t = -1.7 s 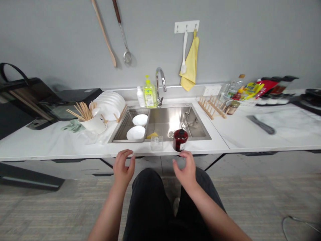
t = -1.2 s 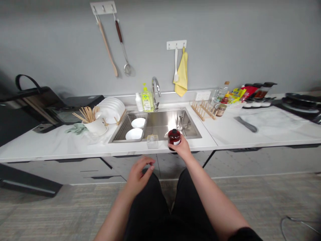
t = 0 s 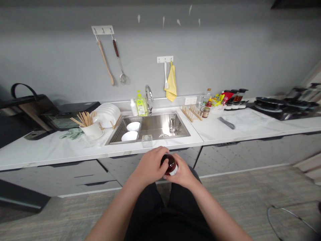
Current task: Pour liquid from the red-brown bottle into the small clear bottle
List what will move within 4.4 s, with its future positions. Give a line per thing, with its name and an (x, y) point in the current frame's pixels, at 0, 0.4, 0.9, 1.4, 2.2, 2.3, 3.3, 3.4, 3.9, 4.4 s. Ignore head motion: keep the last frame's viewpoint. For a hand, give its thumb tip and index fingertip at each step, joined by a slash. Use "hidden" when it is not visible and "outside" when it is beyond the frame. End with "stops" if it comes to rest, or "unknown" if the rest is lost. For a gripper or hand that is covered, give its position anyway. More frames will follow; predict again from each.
red-brown bottle: (170, 165) (169, 164) (169, 164) (168, 164) (168, 162) (168, 162) (163, 154) (162, 154) (153, 156) (133, 155)
small black bottle cap: hidden hidden hidden hidden (122, 147) (116, 149) (102, 147) stops
left hand: (168, 158)/(168, 157) (165, 158)/(168, 155) (167, 158)/(164, 156) (166, 159)/(162, 155) (128, 146)/(121, 145) (121, 148)/(115, 147) (110, 144)/(106, 143) (122, 146)/(120, 144) (155, 167)/(150, 152) (141, 160)/(131, 153)
right hand: (165, 176)/(166, 161) (166, 174)/(167, 160) (165, 173)/(166, 159) (164, 173)/(165, 160) (165, 171)/(166, 158) (165, 170)/(166, 158) (160, 162)/(161, 151) (158, 163)/(160, 151) (146, 166)/(149, 149) (150, 148)/(155, 133)

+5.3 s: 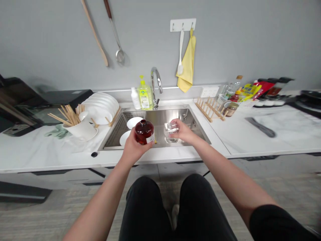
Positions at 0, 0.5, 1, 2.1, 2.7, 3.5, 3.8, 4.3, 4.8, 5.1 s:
red-brown bottle: (144, 133) (160, 116) stops
small clear square bottle: (172, 129) (174, 118) (174, 117) (173, 120) stops
left hand: (154, 142)/(144, 129) (163, 122)/(159, 112) (163, 124)/(161, 114) (158, 122)/(161, 112) (157, 120)/(161, 112) stops
right hand: (169, 136)/(171, 124) (172, 123)/(173, 115) (172, 122)/(172, 113) (171, 125)/(170, 114) (171, 126)/(170, 115) stops

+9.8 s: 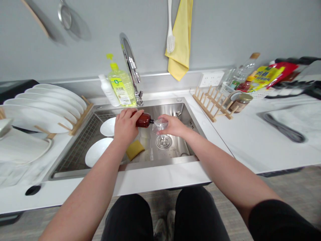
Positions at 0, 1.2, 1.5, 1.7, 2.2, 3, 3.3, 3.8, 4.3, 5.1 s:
left hand: (136, 122)/(143, 111) (136, 123)/(144, 110) (136, 124)/(143, 110) (136, 124)/(143, 111) (139, 124)/(141, 110) (146, 124)/(136, 110) (146, 125)/(139, 109) (139, 123)/(141, 109) (136, 122)/(143, 109) (138, 123)/(144, 108)
right hand: (158, 134)/(157, 120) (157, 134)/(157, 120) (157, 134)/(157, 121) (157, 133)/(157, 120) (157, 131)/(157, 117) (160, 126)/(160, 113) (159, 130)/(160, 115) (158, 130)/(159, 117) stops

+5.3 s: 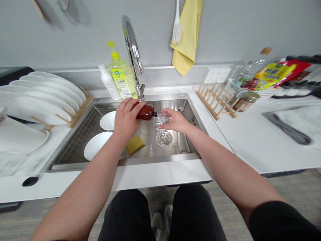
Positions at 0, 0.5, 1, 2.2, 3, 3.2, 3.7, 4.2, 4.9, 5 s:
left hand: (140, 118)/(146, 102) (138, 117)/(146, 102) (138, 117)/(146, 103) (138, 118)/(146, 103) (137, 117)/(146, 103) (137, 118)/(146, 103) (139, 118)/(145, 104) (145, 122)/(144, 105) (147, 121)/(140, 104) (147, 121)/(140, 105)
right hand: (158, 128)/(159, 114) (158, 128)/(159, 114) (158, 128)/(160, 114) (158, 128)/(159, 114) (158, 128)/(160, 115) (158, 128)/(159, 114) (158, 128)/(159, 114) (159, 128)/(160, 115) (161, 127)/(163, 112) (162, 125)/(165, 110)

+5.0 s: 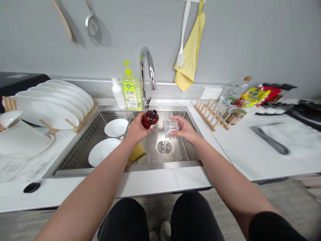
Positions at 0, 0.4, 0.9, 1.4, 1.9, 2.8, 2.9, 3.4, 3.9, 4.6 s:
red-brown bottle: (149, 119) (148, 120) (147, 120) (149, 121) (150, 127) (138, 182) stops
small clear square bottle: (171, 128) (185, 128) (191, 178) (188, 176) (191, 176) (189, 179) stops
white pump head with tube: (14, 173) (14, 173) (14, 173) (14, 173) (14, 173) (14, 173) (14, 173) hidden hidden outside
left hand: (154, 129)/(148, 115) (153, 129)/(147, 115) (151, 130)/(145, 115) (153, 131)/(147, 116) (158, 143)/(149, 119) (149, 202)/(134, 162) (135, 206)/(121, 166) (28, 176)/(20, 167) (33, 180)/(33, 168) outside
right hand: (170, 134)/(172, 120) (184, 136)/(187, 118) (193, 195)/(190, 165) (190, 192)/(186, 164) (191, 192)/(187, 165) (191, 196)/(186, 166) stops

